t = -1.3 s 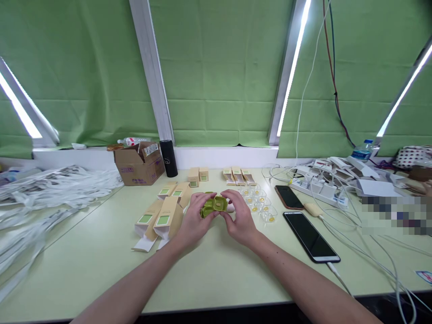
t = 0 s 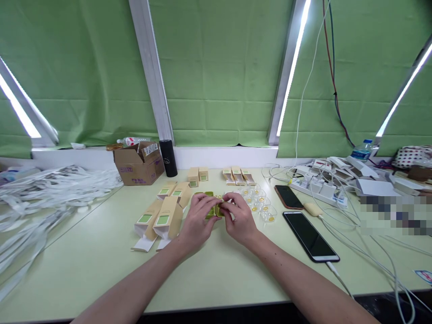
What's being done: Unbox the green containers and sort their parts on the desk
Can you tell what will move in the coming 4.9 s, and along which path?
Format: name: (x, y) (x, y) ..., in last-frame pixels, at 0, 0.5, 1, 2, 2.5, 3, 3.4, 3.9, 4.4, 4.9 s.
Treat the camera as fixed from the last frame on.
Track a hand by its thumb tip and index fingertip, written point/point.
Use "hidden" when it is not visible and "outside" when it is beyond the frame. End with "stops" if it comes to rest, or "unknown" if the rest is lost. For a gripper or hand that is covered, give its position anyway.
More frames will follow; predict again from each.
green square lid: (217, 208) (217, 207) (217, 205) (211, 196) (206, 194) (206, 194) (205, 194) (205, 193) (207, 202) (207, 225)
left hand: (216, 214)/(222, 203) (217, 212)/(221, 200) (216, 210)/(219, 199) (209, 203)/(207, 190) (204, 197)/(200, 191) (203, 192)/(201, 198) (201, 190)/(202, 199) (203, 193)/(202, 200) (206, 209)/(205, 217) (199, 230)/(192, 236)
right hand: (226, 209)/(217, 208) (228, 205)/(221, 209) (228, 206)/(222, 209) (229, 204)/(225, 206) (225, 209)/(222, 212) (223, 213)/(222, 215) (211, 244)/(217, 244) (213, 244)/(216, 244) (220, 224)/(224, 229) (223, 214)/(226, 220)

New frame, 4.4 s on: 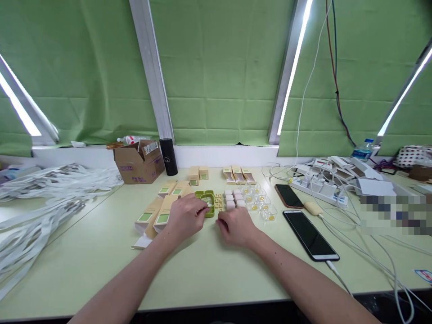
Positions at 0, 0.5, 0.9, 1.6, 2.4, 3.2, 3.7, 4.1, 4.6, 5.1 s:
green square lid: (207, 201) (207, 224) (199, 224) (196, 223) (196, 224) (196, 224) (196, 224) (196, 224) (196, 224) hidden
small tan carton with green label: (204, 173) (204, 173) (204, 173) (204, 173) (204, 173) (207, 174) (214, 169) (219, 196) (220, 202) (228, 200)
left hand: (206, 208)/(205, 216) (199, 229)/(192, 234) (186, 230)/(184, 234) (185, 229)/(186, 233) (193, 176)/(195, 170) (209, 178)/(207, 171) (212, 168)/(210, 161) (213, 183)/(207, 179) (213, 192)/(208, 187) (217, 204)/(219, 195)
right hand: (220, 223)/(224, 227) (223, 212)/(226, 219) (223, 213)/(225, 219) (222, 214)/(226, 220) (214, 227)/(221, 235) (210, 232)/(218, 241) (219, 218)/(220, 224) (227, 206)/(233, 182) (222, 217)/(226, 192) (223, 211)/(233, 187)

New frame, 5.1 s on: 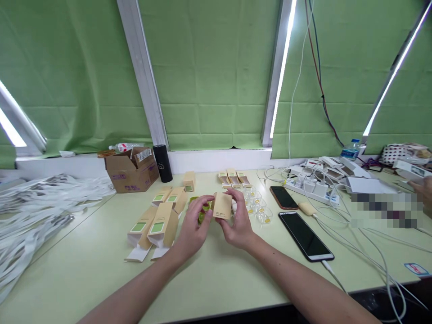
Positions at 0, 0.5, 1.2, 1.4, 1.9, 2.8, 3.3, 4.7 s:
small tan carton with green label: (222, 206) (211, 207) (208, 200) (212, 205) (215, 207) (216, 208) (217, 208) (211, 203)
left hand: (212, 210)/(214, 201) (221, 211)/(211, 200) (210, 209)/(203, 194) (206, 214)/(209, 198) (206, 214)/(215, 201) (208, 215)/(220, 202) (209, 216)/(220, 201) (205, 213)/(209, 191)
right hand: (219, 217)/(228, 192) (221, 216)/(211, 204) (224, 212)/(225, 197) (221, 215)/(222, 199) (221, 216)/(222, 199) (223, 220)/(223, 196) (225, 218)/(225, 195) (234, 207)/(221, 198)

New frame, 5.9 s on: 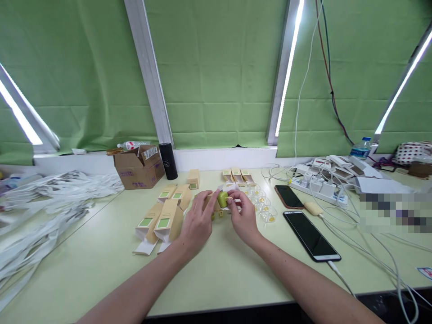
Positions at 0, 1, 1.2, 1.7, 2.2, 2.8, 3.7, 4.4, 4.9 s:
small tan carton with green label: (215, 202) (214, 202) (212, 200) (203, 191) (203, 192) (200, 189) (202, 187) (204, 188) (210, 196)
clear container with green lid and gold ring: (223, 199) (217, 224) (220, 216) (223, 232) (229, 248) (224, 232) (223, 233) stops
left hand: (208, 209)/(218, 190) (213, 212)/(224, 195) (205, 207)/(219, 190) (197, 199)/(205, 180) (200, 200)/(204, 180) (201, 197)/(194, 178) (197, 193)/(201, 185) (197, 193)/(203, 185) (201, 194)/(204, 185)
right hand: (229, 198)/(228, 201) (218, 212)/(223, 215) (223, 203)/(225, 207) (230, 222)/(225, 227) (236, 242)/(232, 246) (225, 218)/(224, 223) (224, 222)/(221, 227) (222, 227)/(217, 226) (214, 196)/(212, 201)

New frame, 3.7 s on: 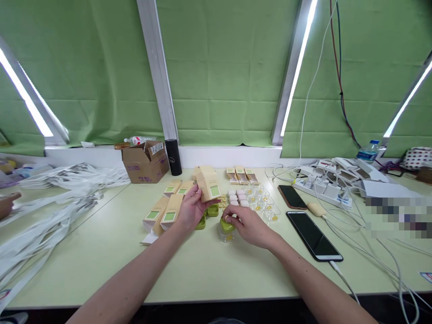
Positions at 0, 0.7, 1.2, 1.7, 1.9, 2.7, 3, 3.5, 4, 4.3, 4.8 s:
small tan carton with green label: (208, 184) (209, 185) (216, 192) (222, 188) (220, 191) (219, 193) (221, 191) (221, 190) (225, 186) (228, 184) (230, 183)
left hand: (203, 189)/(207, 181) (203, 189)/(208, 182) (207, 190)/(210, 181) (219, 201)/(216, 186) (219, 201)/(216, 189) (217, 205)/(214, 190) (216, 200)/(214, 189) (217, 199)/(216, 188) (208, 207)/(211, 185) (210, 207)/(226, 195) (210, 207)/(226, 193)
right hand: (228, 218)/(225, 223) (227, 223)/(221, 222) (220, 192)/(217, 197) (229, 186)/(225, 194) (226, 190)/(224, 195) (224, 195)/(223, 192) (225, 193)/(224, 192) (226, 193)/(224, 192) (231, 187)/(227, 192) (235, 186)/(231, 192) (236, 185)/(233, 192)

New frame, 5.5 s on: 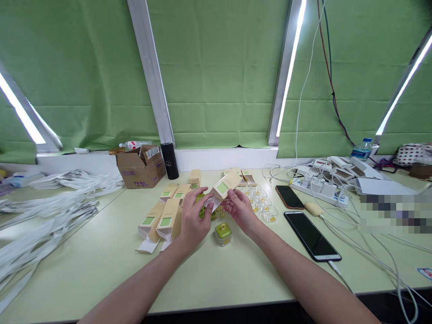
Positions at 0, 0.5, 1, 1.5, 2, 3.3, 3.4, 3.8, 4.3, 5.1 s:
small tan carton with green label: (225, 185) (227, 184) (230, 186) (231, 188) (224, 188) (211, 172) (211, 171) (218, 175) stops
left hand: (211, 204)/(215, 195) (216, 208)/(221, 206) (217, 206)/(215, 190) (208, 197)/(206, 191) (212, 198)/(209, 191) (210, 173)/(206, 176) (211, 172)/(207, 176) (217, 173)/(213, 173) (220, 174)/(218, 170) (220, 234)/(227, 220)
right hand: (229, 190)/(228, 194) (230, 189)/(230, 193) (232, 188)/(230, 188) (232, 188)/(232, 187) (222, 195)/(224, 193) (229, 213)/(224, 209) (231, 216)/(225, 212) (230, 219)/(223, 214) (234, 213)/(228, 210) (234, 194)/(231, 189)

